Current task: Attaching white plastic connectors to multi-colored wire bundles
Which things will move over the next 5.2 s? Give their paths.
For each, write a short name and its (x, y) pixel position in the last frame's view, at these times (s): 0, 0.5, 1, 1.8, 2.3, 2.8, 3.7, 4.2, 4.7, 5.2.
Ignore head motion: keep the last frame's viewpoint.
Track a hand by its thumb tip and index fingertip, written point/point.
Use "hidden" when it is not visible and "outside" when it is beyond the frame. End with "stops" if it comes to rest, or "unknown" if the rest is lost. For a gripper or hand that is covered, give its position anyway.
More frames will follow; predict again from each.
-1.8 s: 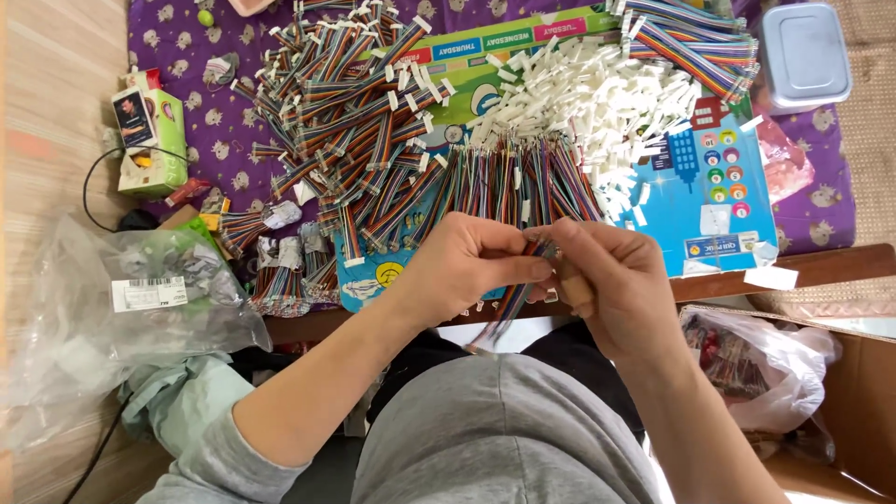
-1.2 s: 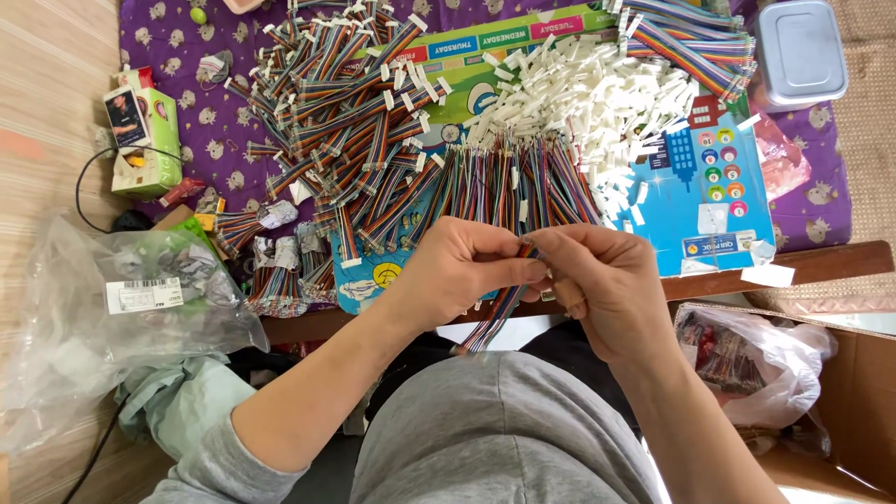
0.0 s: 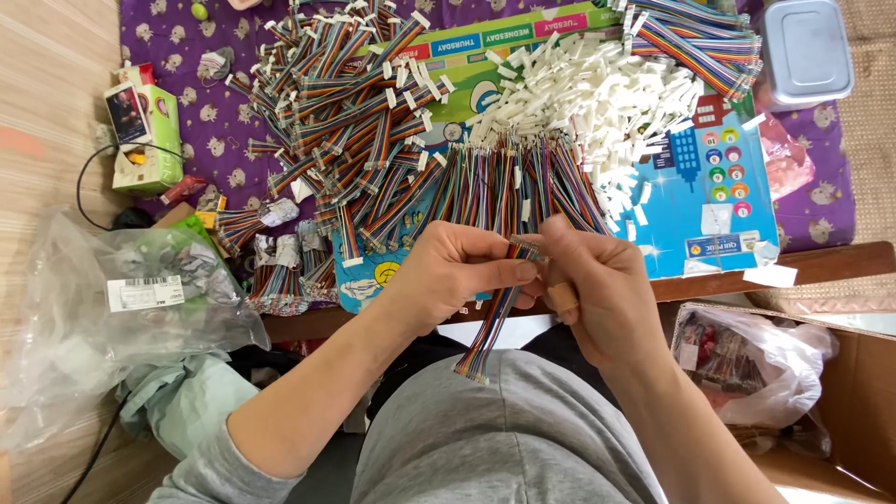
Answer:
multicolored ribbon cable: (496, 314) (493, 311) (470, 294) (500, 309) (496, 307) (450, 328) (441, 325) (441, 323) (437, 335) (489, 301)
small white plastic connector: hidden hidden (527, 259) (529, 284) (524, 300) (535, 313) (529, 307) (529, 304) (525, 303) (521, 297)
left hand: (535, 273)/(534, 276) (539, 266)/(536, 279) (512, 268)/(522, 272) (520, 321)/(524, 321) (523, 321)/(527, 325) (515, 336)/(514, 341) (511, 326)/(519, 329) (508, 324)/(516, 327) (509, 322)/(514, 334) (511, 308)/(502, 332)
right hand: (550, 221)/(531, 269) (532, 221)/(523, 233) (539, 273)/(528, 218) (534, 270)/(533, 267) (530, 311)/(518, 288) (550, 318)/(533, 301) (539, 316)/(530, 300) (534, 314)/(530, 303) (525, 309)/(524, 298) (520, 307)/(521, 295)

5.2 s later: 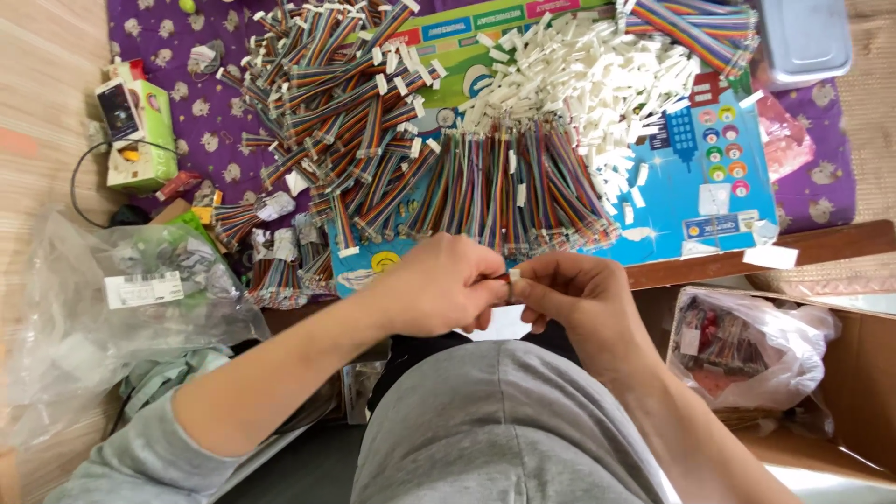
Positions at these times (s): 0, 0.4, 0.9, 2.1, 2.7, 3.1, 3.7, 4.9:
multicolored ribbon cable: (483, 284) (478, 269) (470, 270) hidden hidden hidden hidden hidden
small white plastic connector: (515, 280) (510, 262) (502, 261) hidden hidden hidden hidden hidden
heap of ribbon cables with white connectors: (357, 118) (357, 118) (357, 118) (357, 118) (357, 118) (342, 120) (340, 95) (337, 10)
left hand: (505, 290)/(496, 314) (496, 270)/(479, 292) (489, 272)/(481, 285) (388, 102)/(373, 78) (338, 234)/(355, 223) (394, 195)/(399, 181) (305, 29)/(298, 38) outside/(296, 11)
right hand: (515, 289)/(515, 278) (509, 268)/(510, 263) (501, 267)/(504, 261) (490, 241)/(482, 231) (400, 209)/(421, 202) (375, 187)/(399, 189) (343, 143)/(375, 149) outside/(358, 7)

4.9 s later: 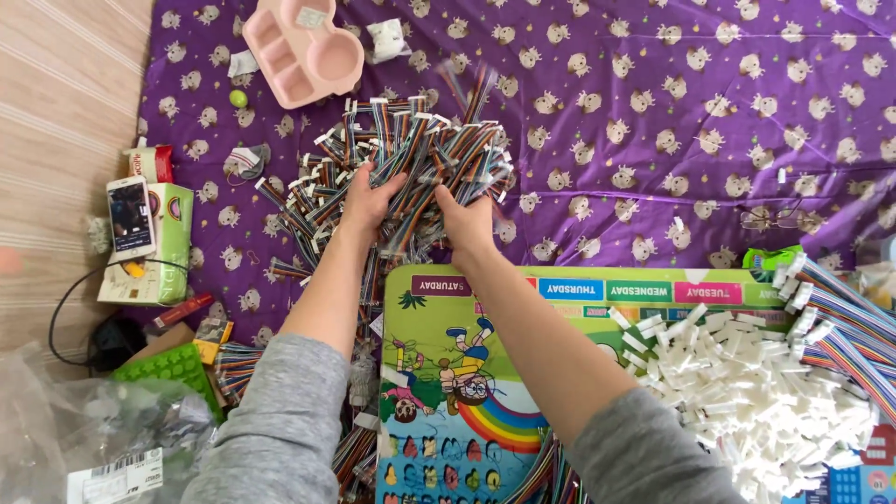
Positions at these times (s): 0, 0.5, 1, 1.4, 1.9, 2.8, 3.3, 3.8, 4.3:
heap of ribbon cables with white connectors: (420, 171) (421, 167) (411, 170) (421, 192) stops
bundle of rainbow ribbon cables: (847, 329) (847, 329) (847, 329) (847, 329) (837, 317) outside outside outside outside
left hand: (405, 171)/(372, 164) (401, 179)/(406, 195) (423, 196)/(414, 184) (466, 269)/(470, 283) outside outside outside outside outside
right hand: (440, 186)/(455, 197) (407, 193)/(451, 166) (447, 174)/(461, 156) (422, 326)/(432, 337) (853, 379)/outside outside outside outside outside

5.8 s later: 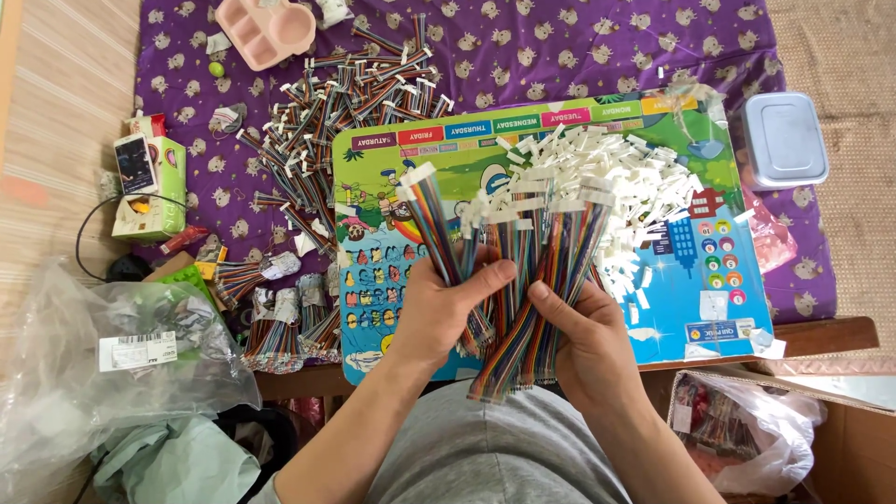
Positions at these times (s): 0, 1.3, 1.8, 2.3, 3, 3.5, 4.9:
bundle of rainbow ribbon cables: (514, 283) (518, 284) (510, 289) (502, 291) (496, 286) (485, 270) hidden
left hand: (510, 267)/(506, 265) (532, 302)/(521, 279) (527, 286)/(509, 277) (511, 275)/(500, 263) (491, 275)/(484, 258) (498, 261)/(507, 249) (421, 220)/(421, 218)
right hand: (537, 288)/(530, 264) (531, 287)/(526, 284) (531, 282)/(520, 279) (528, 277)/(515, 275) (516, 288)/(494, 277) (507, 262)/(510, 303) (609, 161)/(619, 162)

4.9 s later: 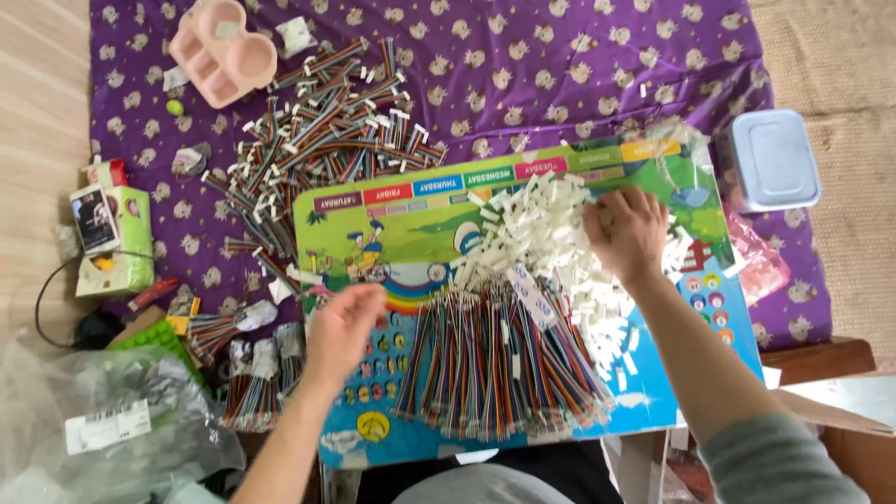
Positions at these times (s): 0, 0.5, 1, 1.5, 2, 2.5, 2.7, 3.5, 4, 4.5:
handful of white plastic connectors: (613, 221) (609, 223) (657, 226) (640, 267) (524, 438) (530, 453) (532, 459) (542, 490) hidden hidden
multicolored ribbon cable: hidden hidden hidden (444, 349) (474, 343) (460, 376) (442, 397) outside outside outside
left hand: (389, 300)/(389, 293) (457, 422)/(454, 405) (484, 437)/(487, 422) (405, 389)/(393, 359) (457, 416)/(476, 412) (485, 464)/(495, 457) (478, 476)/(492, 448) outside outside (505, 496)/outside
right hand: (590, 209)/(601, 210) (594, 198)/(600, 213) (638, 196)/(639, 221) (644, 242)/(619, 239) (500, 389)/(474, 384) (479, 466)/(472, 457) (477, 478)/(475, 476) (514, 429)/(506, 464) (484, 473)/(482, 457) (495, 448)/(496, 435)

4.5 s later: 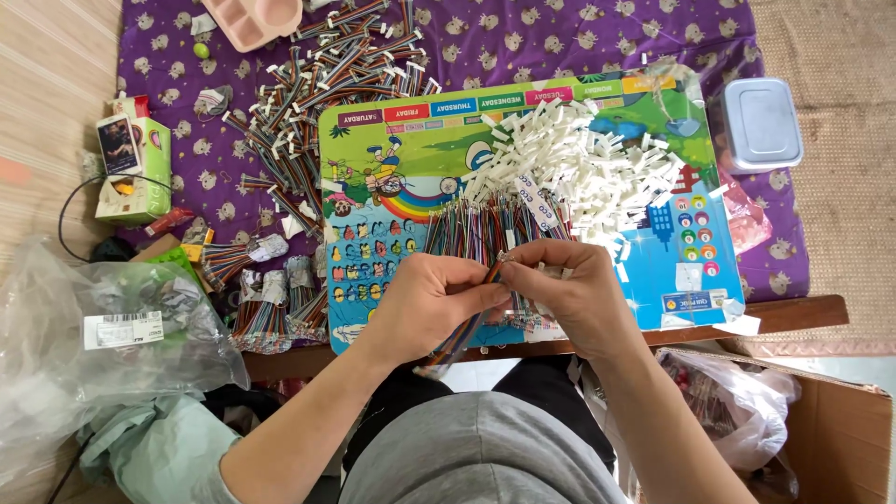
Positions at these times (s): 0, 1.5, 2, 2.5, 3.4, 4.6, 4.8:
handful of white plastic connectors: hidden (532, 305) (533, 308) (531, 310) (523, 316) (514, 315) (521, 319)
multicolored ribbon cable: (465, 325) (470, 290) (467, 334) (460, 339) (457, 344) (431, 335) (439, 320)
left hand: (508, 288)/(510, 299) (492, 280)/(500, 279) (508, 296)/(500, 314) (500, 299)/(493, 307) (500, 307)/(489, 321) (486, 287)/(491, 298) (485, 283)/(491, 295)
right hand: (499, 268)/(499, 264) (511, 259)/(497, 257) (503, 255)/(486, 270) (504, 259)/(494, 276) (479, 271)/(470, 290) (488, 258)/(478, 273) (514, 261)/(495, 295)

